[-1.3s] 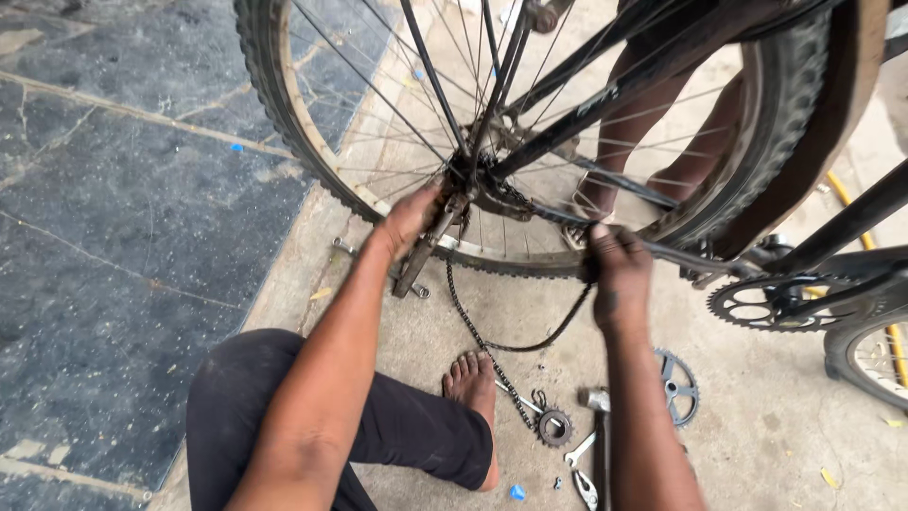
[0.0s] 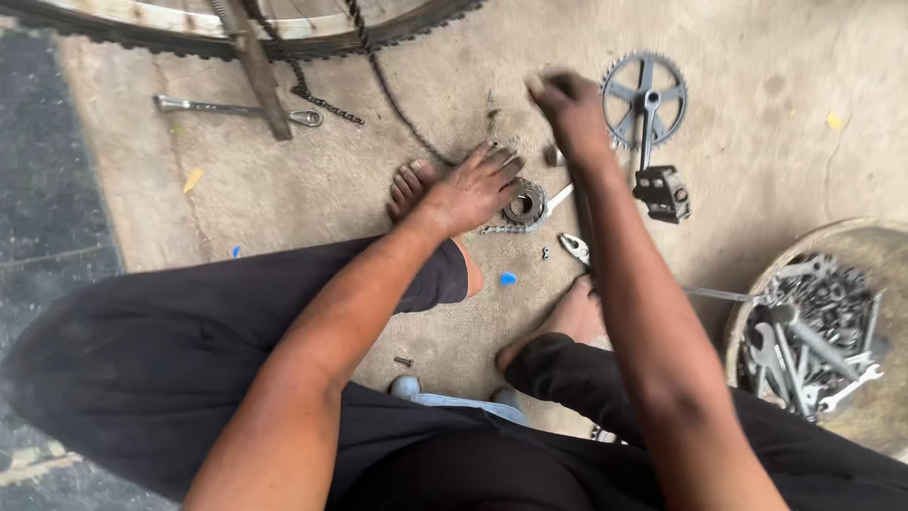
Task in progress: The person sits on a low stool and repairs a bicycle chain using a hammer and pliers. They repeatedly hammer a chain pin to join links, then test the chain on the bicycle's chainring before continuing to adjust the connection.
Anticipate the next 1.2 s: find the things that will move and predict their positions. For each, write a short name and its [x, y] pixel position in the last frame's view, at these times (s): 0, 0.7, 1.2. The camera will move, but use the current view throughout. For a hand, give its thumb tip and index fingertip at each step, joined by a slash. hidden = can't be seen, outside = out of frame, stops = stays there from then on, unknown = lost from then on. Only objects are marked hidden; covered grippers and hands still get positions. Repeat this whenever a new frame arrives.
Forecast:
black bicycle chain: [399, 114] [393, 107] [332, 116]
left hand: [502, 197]/[517, 186] [476, 168]/[484, 157] [444, 136]/[451, 118]
right hand: [530, 112]/[523, 103] [528, 245]/[542, 245] [502, 148]/[490, 130]

